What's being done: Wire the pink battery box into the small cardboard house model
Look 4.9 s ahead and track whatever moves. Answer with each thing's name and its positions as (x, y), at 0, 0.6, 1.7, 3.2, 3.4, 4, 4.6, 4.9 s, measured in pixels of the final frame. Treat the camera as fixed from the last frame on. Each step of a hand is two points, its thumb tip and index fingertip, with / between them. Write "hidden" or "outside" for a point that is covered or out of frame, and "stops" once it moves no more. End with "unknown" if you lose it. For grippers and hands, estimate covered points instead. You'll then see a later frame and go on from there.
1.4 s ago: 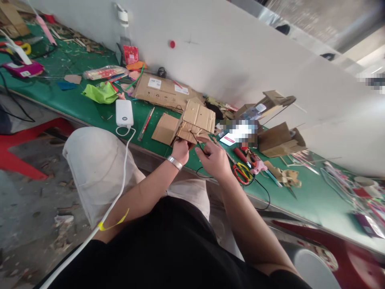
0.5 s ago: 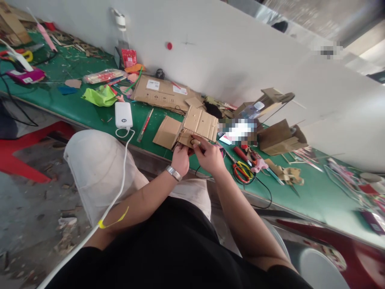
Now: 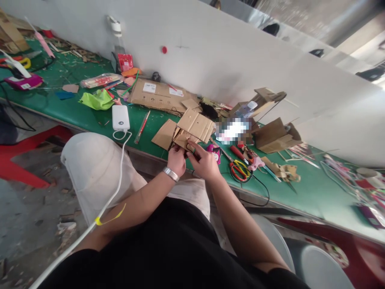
small cardboard house model: (192, 131) (195, 131) (196, 132) (197, 132) (194, 130) (184, 123) stops
black wire with red end: (189, 150) (191, 152) (200, 145) (192, 149) (192, 152) (195, 160) stops
left hand: (188, 146)/(186, 141) (185, 144)/(188, 144) (195, 143)/(192, 145) (196, 145)/(193, 150) (193, 141)/(188, 148) (182, 132)/(179, 142) (197, 164)/(194, 170) (195, 162)/(192, 162)
right hand: (189, 153)/(188, 142) (191, 156)/(190, 143) (201, 144)/(196, 153) (196, 151)/(188, 146) (199, 157)/(190, 153) (200, 163)/(193, 160) (201, 166)/(194, 161) (202, 166)/(194, 161)

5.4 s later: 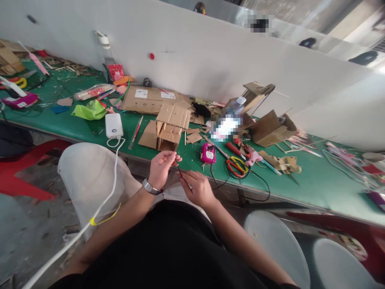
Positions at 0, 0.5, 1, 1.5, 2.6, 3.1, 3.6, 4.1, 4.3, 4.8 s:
black wire with red end: (179, 169) (166, 165) (167, 167) (168, 167) (172, 171) (175, 170) (172, 168) stops
red utility knife: (233, 149) (233, 149) (233, 149) (233, 149) (233, 149) (233, 149) (233, 149) (235, 149) (240, 144) (213, 164)
left hand: (175, 154)/(175, 153) (169, 152)/(164, 152) (172, 153)/(166, 154) (173, 154)/(167, 155) (181, 159)/(180, 161) (184, 165)/(183, 166) (181, 160)/(180, 161) (182, 159)/(180, 159) (181, 158)/(179, 160) (178, 156)/(179, 161)
right hand: (181, 179)/(176, 176) (190, 149)/(186, 142) (183, 144)/(187, 142) (186, 144)/(188, 145) (185, 156)/(187, 154) (186, 162)/(188, 163) (229, 154)/(227, 153) (236, 153)/(235, 148) (239, 150)/(241, 144) (201, 159)/(203, 160)

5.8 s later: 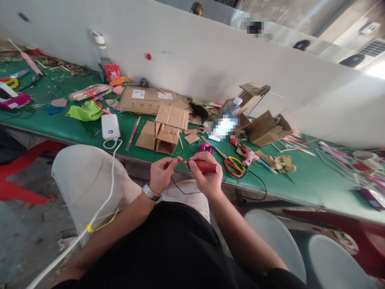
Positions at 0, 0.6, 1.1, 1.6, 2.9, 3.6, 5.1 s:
red utility knife: (202, 166) (198, 170) (196, 172) (204, 163) (189, 183) (195, 174) (192, 188)
right hand: (191, 160)/(191, 162) (186, 164)/(186, 164) (183, 166)/(182, 165) (196, 155)/(193, 157) (181, 175)/(175, 171) (183, 170)/(179, 167) (184, 180)/(174, 178)

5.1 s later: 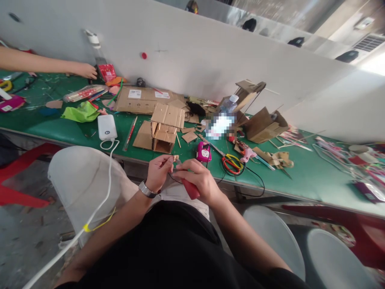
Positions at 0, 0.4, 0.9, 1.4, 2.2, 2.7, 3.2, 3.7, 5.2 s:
red utility knife: (189, 186) (198, 173) (199, 173) (203, 170) (203, 166) (198, 166) (195, 173) (197, 173) (202, 173)
tiny cardboard piece: (176, 158) (178, 160) (179, 162) (179, 161) (175, 158) (184, 159) (181, 164) (182, 163) (179, 161)
left hand: (174, 157)/(175, 160) (176, 160)/(177, 162) (176, 161)/(178, 162) (178, 162)/(178, 162) (173, 156)/(173, 162) (179, 162)/(179, 161) (178, 161)/(178, 168) (179, 162)/(177, 165) (177, 162)/(175, 165)
right hand: (181, 178)/(171, 176) (183, 167)/(181, 165) (183, 167)/(183, 166) (193, 163)/(187, 163) (199, 158)/(190, 161) (185, 163)/(190, 154) (184, 170)/(185, 163) (187, 168)/(187, 162) (188, 173)/(187, 166)

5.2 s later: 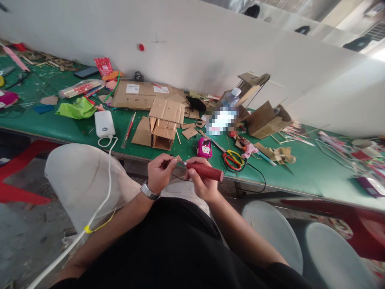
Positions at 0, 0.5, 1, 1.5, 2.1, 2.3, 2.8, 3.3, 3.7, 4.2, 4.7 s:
red utility knife: (203, 170) (198, 178) (198, 177) (199, 175) (200, 176) (200, 176) (197, 177) (204, 168) (197, 176) (194, 179) (202, 170)
right hand: (188, 170)/(187, 163) (184, 175)/(182, 168) (184, 174)/(183, 168) (185, 172)/(183, 166) (185, 173)/(183, 167) (184, 172)/(182, 166) (182, 172)/(181, 165) (189, 166)/(186, 160) (182, 172)/(181, 165) (182, 176)/(177, 169) (184, 169)/(183, 164)

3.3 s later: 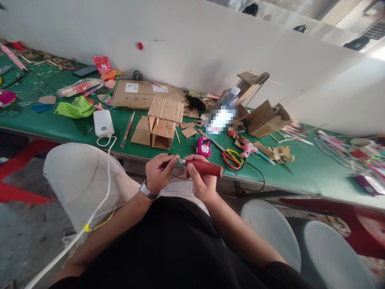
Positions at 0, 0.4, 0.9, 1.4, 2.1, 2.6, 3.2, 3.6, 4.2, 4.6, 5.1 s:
red utility knife: (203, 167) (196, 175) (193, 178) (201, 169) (196, 175) (191, 182) (203, 169) (200, 174) (195, 176) (204, 164) (202, 157)
right hand: (188, 165)/(185, 160) (181, 171)/(180, 164) (181, 175)/(176, 168) (183, 168)/(182, 163) (182, 169)/(178, 166) (181, 177)/(175, 173) (194, 159)/(186, 162) (186, 166)/(180, 167) (182, 174)/(178, 171) (198, 153)/(190, 159) (208, 148)/(195, 152)

